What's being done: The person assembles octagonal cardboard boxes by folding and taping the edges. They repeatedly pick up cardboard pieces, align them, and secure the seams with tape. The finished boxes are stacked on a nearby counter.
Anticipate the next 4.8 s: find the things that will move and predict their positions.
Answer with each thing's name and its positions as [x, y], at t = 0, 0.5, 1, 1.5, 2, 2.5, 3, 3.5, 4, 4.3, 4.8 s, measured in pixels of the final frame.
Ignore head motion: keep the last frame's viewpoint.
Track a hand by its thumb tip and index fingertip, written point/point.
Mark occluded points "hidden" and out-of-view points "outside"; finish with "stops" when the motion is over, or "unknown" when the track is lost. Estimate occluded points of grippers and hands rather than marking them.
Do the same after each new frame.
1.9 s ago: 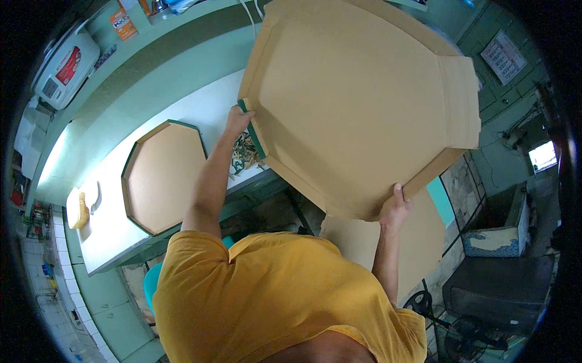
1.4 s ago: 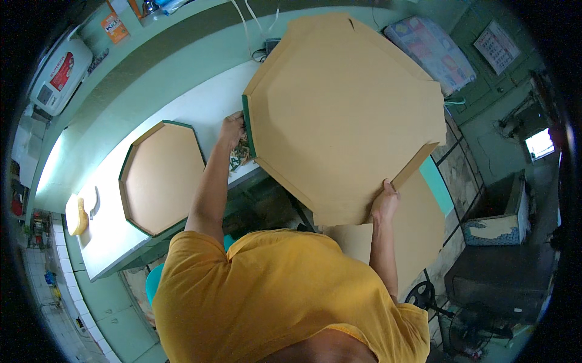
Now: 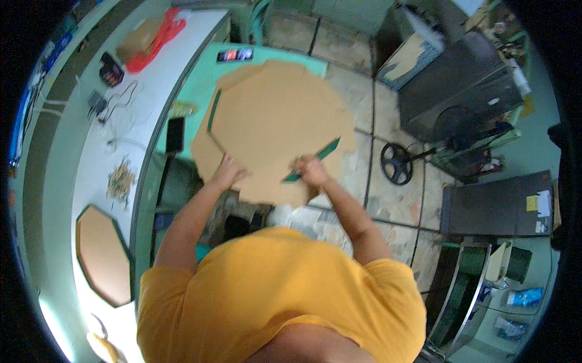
octagonal cardboard tray with green rim: [276, 130] [273, 131] [274, 125] [275, 123] [273, 123] [259, 131] [266, 88] [188, 83] [120, 103] [110, 102] [123, 108]
left hand: [245, 174]/[245, 170] [240, 201]/[247, 170] [241, 175]/[238, 170] [249, 178]/[250, 167] [258, 180]/[252, 173] [228, 184]/[226, 182] [200, 151]/[196, 143] [152, 158]/[148, 154] [99, 170]/[99, 169] [94, 171]/[93, 169] [83, 173]/[95, 166]
right hand: [300, 171]/[295, 167] [289, 209]/[297, 169] [290, 182]/[296, 174] [288, 175]/[290, 168] [285, 181]/[288, 177] [319, 131]/[340, 117] [348, 112]/[344, 106] [271, 89]/[274, 83] [170, 97]/[180, 90] [168, 85]/[174, 79] [178, 90]/[182, 88]

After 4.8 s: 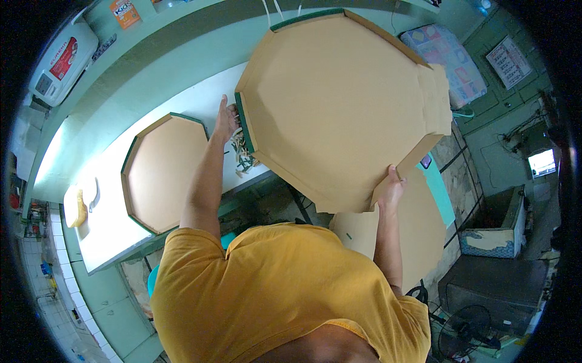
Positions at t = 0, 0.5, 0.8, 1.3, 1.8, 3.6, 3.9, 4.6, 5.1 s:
octagonal cardboard tray with green rim: [334, 107] [343, 132] [374, 161] [397, 239] [399, 243] [400, 234] [405, 232] [407, 237] [399, 221]
left hand: [230, 98]/[246, 106] [246, 111]/[256, 112] [286, 110]/[291, 119] [369, 231]/[378, 226] [355, 250]/[355, 246] [353, 254]/[358, 246] [365, 249]/[366, 243] [358, 272]/[353, 263] [344, 235]/[336, 221]
right hand: [392, 165]/[393, 163] [392, 189]/[389, 187] [402, 225]/[401, 222] [388, 281]/[388, 281] [384, 286]/[385, 280] [377, 281]/[384, 276] [384, 268]/[385, 268] [368, 278]/[372, 276] [435, 277]/[448, 280]

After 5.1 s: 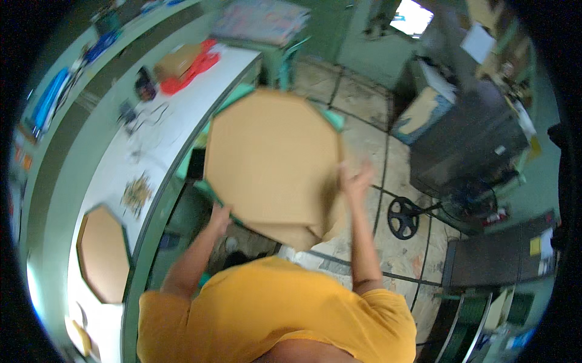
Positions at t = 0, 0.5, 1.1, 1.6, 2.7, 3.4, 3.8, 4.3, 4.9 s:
octagonal cardboard tray with green rim: [271, 159] [197, 117] [141, 123] [147, 128] [303, 175] [294, 167] stops
left hand: [231, 205]/[223, 201] [161, 183]/[159, 179] [111, 174]/[112, 173] [110, 170]/[114, 173] [236, 190]/[240, 184] [258, 211]/[259, 208] [255, 230]/[262, 209] [263, 201]/[262, 199] [265, 215]/[265, 209]
right hand: [338, 169]/[359, 161] [273, 134]/[273, 134] [200, 136]/[204, 131] [201, 137]/[204, 134] [328, 219]/[333, 218] [308, 219]/[311, 215] [298, 244]/[311, 217] [307, 209]/[309, 210] [297, 222]/[299, 216]

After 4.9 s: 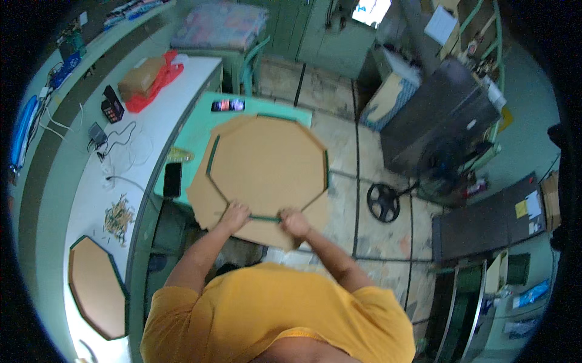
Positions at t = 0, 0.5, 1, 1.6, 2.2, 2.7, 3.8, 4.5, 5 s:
octagonal cardboard tray with green rim: [268, 166] [260, 163] [183, 142] [106, 146] [102, 145] [112, 155] [91, 287] stops
octagonal cardboard box blank with flaps: [264, 231] [264, 231] [264, 231] [264, 231] [264, 231] [264, 231] [264, 231] [264, 231] [265, 178]
left hand: [248, 221]/[247, 215] [250, 221]/[249, 227] [171, 217]/[170, 210] [110, 213]/[109, 213] [93, 205]/[94, 205] [91, 206]/[94, 204] [137, 261]/[126, 260] [201, 183]/[206, 185] [208, 171]/[202, 169]
right hand: [281, 223]/[282, 216] [270, 227]/[269, 219] [274, 130]/[288, 118] [155, 148]/[155, 139] [156, 140]/[157, 130] [172, 144]/[173, 140] [90, 241]/[94, 237] [254, 190]/[255, 188] [317, 195]/[323, 193]

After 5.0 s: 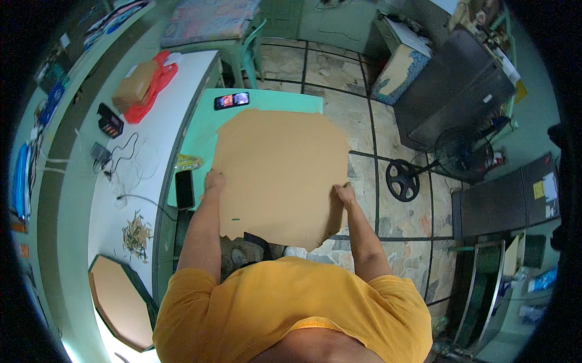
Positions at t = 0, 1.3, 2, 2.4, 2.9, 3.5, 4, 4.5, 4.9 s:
octagonal cardboard box blank with flaps: [280, 174] [303, 132] [423, 169] [383, 153] [291, 170] [279, 177] [286, 175] [284, 179] [284, 180]
left hand: [220, 173]/[214, 171] [225, 141]/[223, 135] [367, 131]/[350, 91] [305, 149]/[302, 138] [245, 184]/[227, 173] [246, 237]/[249, 224] [249, 224]/[250, 223] [262, 226]/[260, 221] [261, 246]/[262, 221]
right hand: [336, 185]/[342, 183] [379, 148]/[391, 142] [483, 205]/[485, 198] [458, 186]/[458, 182] [351, 153]/[368, 136] [324, 235]/[315, 221] [319, 220]/[317, 215] [311, 225]/[310, 210] [307, 244]/[312, 213]

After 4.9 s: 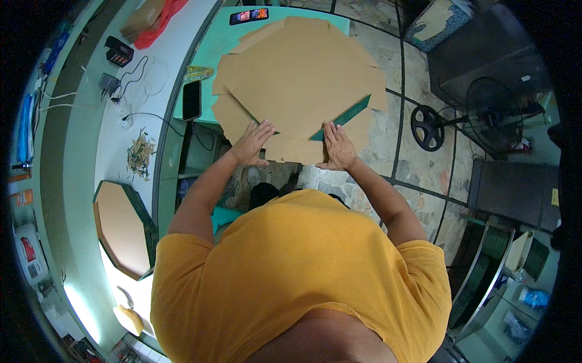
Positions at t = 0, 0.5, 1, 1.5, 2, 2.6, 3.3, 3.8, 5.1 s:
octagonal cardboard box blank with flaps: [298, 86] [301, 80] [297, 80] [296, 76] [275, 82] [278, 51] [122, 79] [114, 88] [326, 85]
left hand: [268, 159]/[272, 131] [272, 123]/[269, 124] [280, 138]/[279, 131] [293, 140]/[293, 146] [240, 144]/[239, 137] [229, 121]/[227, 116] [107, 150]/[110, 149] [105, 154]/[105, 153] [162, 109]/[161, 111]
right hand: [319, 162]/[327, 128] [319, 124]/[320, 122] [316, 143]/[317, 135] [309, 147]/[311, 141] [360, 60]/[385, 50] [370, 61]/[369, 55] [174, 66]/[177, 59] [161, 62]/[164, 54] [365, 131]/[365, 127]

